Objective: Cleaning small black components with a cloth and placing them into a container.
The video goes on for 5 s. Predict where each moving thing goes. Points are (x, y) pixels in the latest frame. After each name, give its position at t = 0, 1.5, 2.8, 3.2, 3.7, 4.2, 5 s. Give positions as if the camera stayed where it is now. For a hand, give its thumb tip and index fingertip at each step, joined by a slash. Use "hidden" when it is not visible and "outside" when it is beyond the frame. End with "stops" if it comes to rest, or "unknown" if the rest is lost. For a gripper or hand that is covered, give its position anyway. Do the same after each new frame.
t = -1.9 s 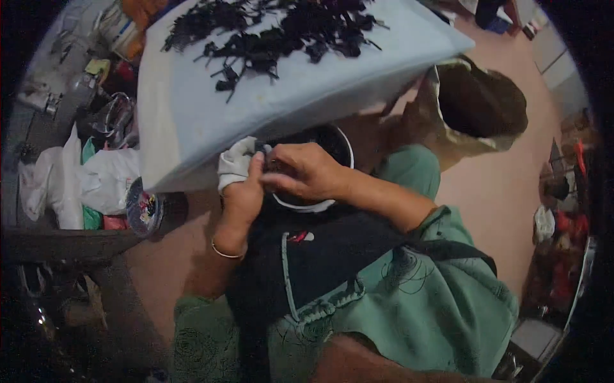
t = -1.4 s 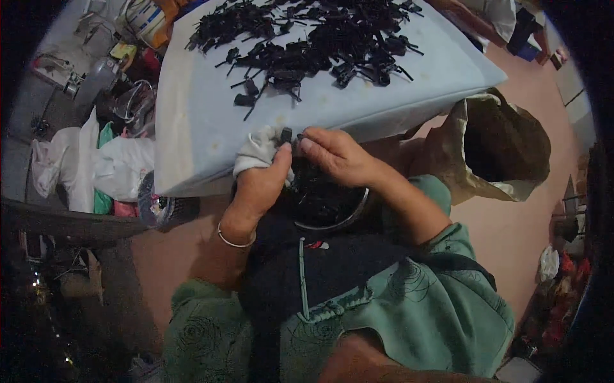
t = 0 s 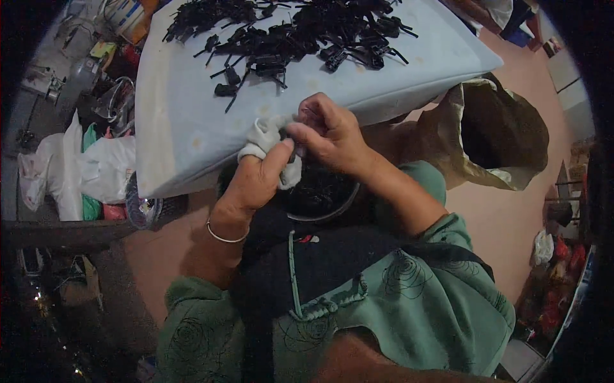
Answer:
white cloth: (263, 144) (231, 93) (254, 125) (254, 132) (258, 122) (262, 130) (245, 96)
small black plastic component: hidden (264, 79) (285, 113) (283, 115) (278, 115) (284, 122) hidden
left hand: (290, 151)/(296, 137) (250, 75)/(257, 65) (289, 125)/(288, 110) (288, 128)/(282, 110) (278, 121)/(281, 104) (283, 134)/(287, 119) (273, 91)/(269, 75)
right hand: (297, 124)/(302, 120) (301, 85)/(302, 86) (294, 114)/(302, 125) (288, 117)/(286, 136) (294, 123)/(295, 129) (288, 125)/(294, 140) (305, 92)/(316, 95)

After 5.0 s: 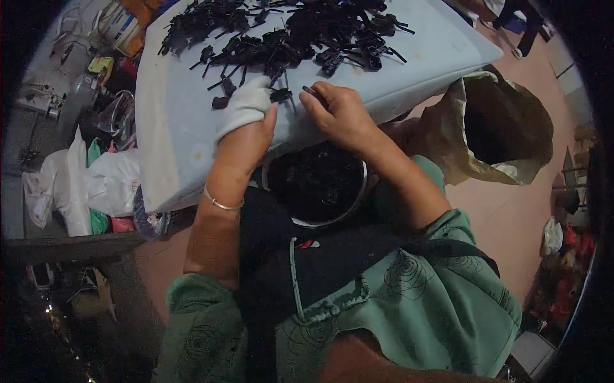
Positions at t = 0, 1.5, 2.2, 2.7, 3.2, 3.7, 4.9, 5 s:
white cloth: (244, 107) (257, 143) (263, 135) (265, 140) (241, 137) (253, 146) (252, 135) (252, 135)
small black plastic component: (280, 95) (287, 125) (286, 124) (286, 128) hidden hidden hidden hidden
small black plastic component: hidden hidden hidden hidden hidden (258, 117) (291, 112) (291, 112)
thin metal blade tool: (311, 92) hidden hidden hidden hidden (285, 123) hidden hidden
left hand: (271, 100)/(266, 84) (287, 135)/(283, 116) (291, 130)/(292, 107) (289, 138)/(289, 118) (276, 133)/(272, 121) (242, 115)/(255, 108) (287, 131)/(283, 109) (287, 131)/(282, 109)
right hand: (303, 99)/(315, 101) (288, 125)/(285, 140) (295, 124)/(302, 133) (290, 131)/(296, 148) (292, 99)/(305, 94) (280, 137)/(286, 127) (286, 122)/(296, 124) (288, 121)/(296, 125)

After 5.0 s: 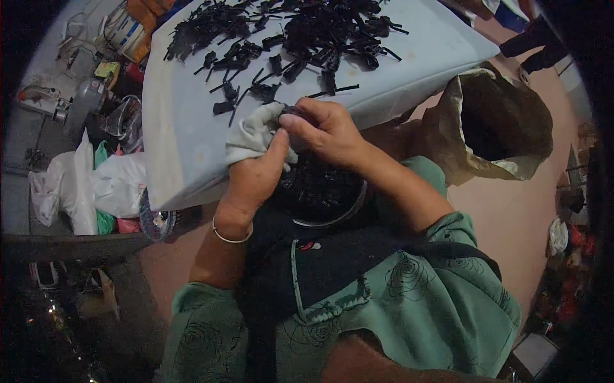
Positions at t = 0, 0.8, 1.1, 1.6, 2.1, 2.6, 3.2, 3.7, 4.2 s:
white cloth: (251, 135) (251, 123) (230, 113) (259, 127) (259, 133) (253, 156) (240, 129) (246, 126) (246, 135)
small black plastic component: (264, 92) (264, 92) (248, 90) (286, 122) (282, 125) hidden hidden hidden hidden
small black plastic component: hidden hidden (284, 93) (284, 93) (284, 93) (285, 97) (269, 115) (280, 117) (280, 119)
thin metal blade tool: hidden hidden (292, 111) (304, 118) (305, 110) (307, 104) (299, 117) (292, 130) hidden
left hand: (285, 131)/(280, 110) (277, 116)/(270, 101) (243, 102)/(249, 87) (277, 127)/(284, 109) (285, 136)/(288, 117) (286, 154)/(287, 134) (274, 120)/(261, 105) (276, 124)/(274, 111) (284, 134)/(279, 116)
right hand: (285, 121)/(294, 126) (289, 116)/(290, 127) (288, 125)/(291, 111) (294, 131)/(301, 127) (292, 130)/(303, 140) (303, 115)/(309, 109) (301, 140)/(288, 128) (287, 146)/(293, 136) (290, 124)/(296, 138)

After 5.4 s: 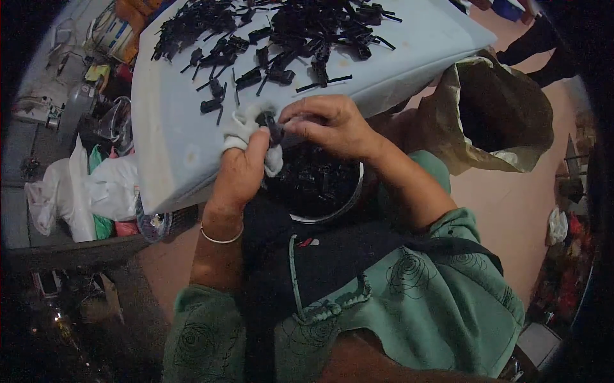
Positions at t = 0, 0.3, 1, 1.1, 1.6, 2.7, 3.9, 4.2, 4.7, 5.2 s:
white cloth: (244, 129) (247, 129) (257, 146) (258, 148) (254, 126) (251, 146) (239, 133) (254, 137) (256, 138) (249, 141)
small black plastic component: (319, 74) (319, 74) (319, 74) (319, 75) (288, 113) (279, 124) (259, 122) (278, 126) (277, 127) (270, 123)
thin metal blade tool: (291, 121) (310, 103) (350, 70) (355, 66) hidden hidden (292, 131) (297, 122) hidden hidden
left hand: (262, 124)/(268, 113) (272, 130)/(275, 118) (290, 140)/(288, 120) (293, 142)/(292, 121) (288, 121)/(286, 103) (281, 138)/(278, 124) (262, 126)/(262, 115) (278, 139)/(281, 123) (281, 138)/(277, 118) (275, 135)/(264, 105)
right hand: (290, 131)/(288, 119) (288, 122)/(295, 124) (316, 96)/(320, 97) (345, 78)/(348, 72) (302, 132)/(302, 124) (283, 126)/(287, 143) (295, 141)/(291, 127) (286, 136)/(289, 137) (283, 131)/(291, 146) (280, 122)/(281, 134)

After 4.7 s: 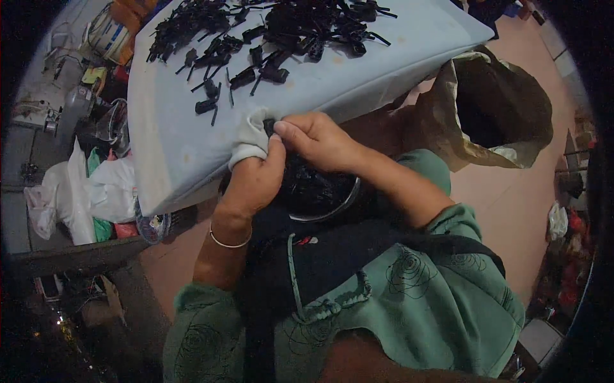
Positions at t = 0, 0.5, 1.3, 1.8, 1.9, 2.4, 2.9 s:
white cloth: (250, 138) (243, 141) (238, 148) (233, 151) (241, 146) (245, 146) (243, 139)
small black plastic component: (274, 74) (274, 74) (274, 74) (280, 78) (279, 87) (274, 141) (276, 116)
left hand: (275, 137)/(271, 118) (269, 134)/(257, 105) (264, 144)/(269, 124) (258, 143)/(265, 137) (247, 133)/(259, 128) (261, 137)/(268, 126) (277, 130)/(278, 119)
right hand: (277, 130)/(286, 145) (273, 121)/(275, 134) (283, 123)/(285, 115) (294, 87)/(303, 72) (299, 94)/(305, 78) (294, 145)/(281, 124) (281, 118)/(290, 126)

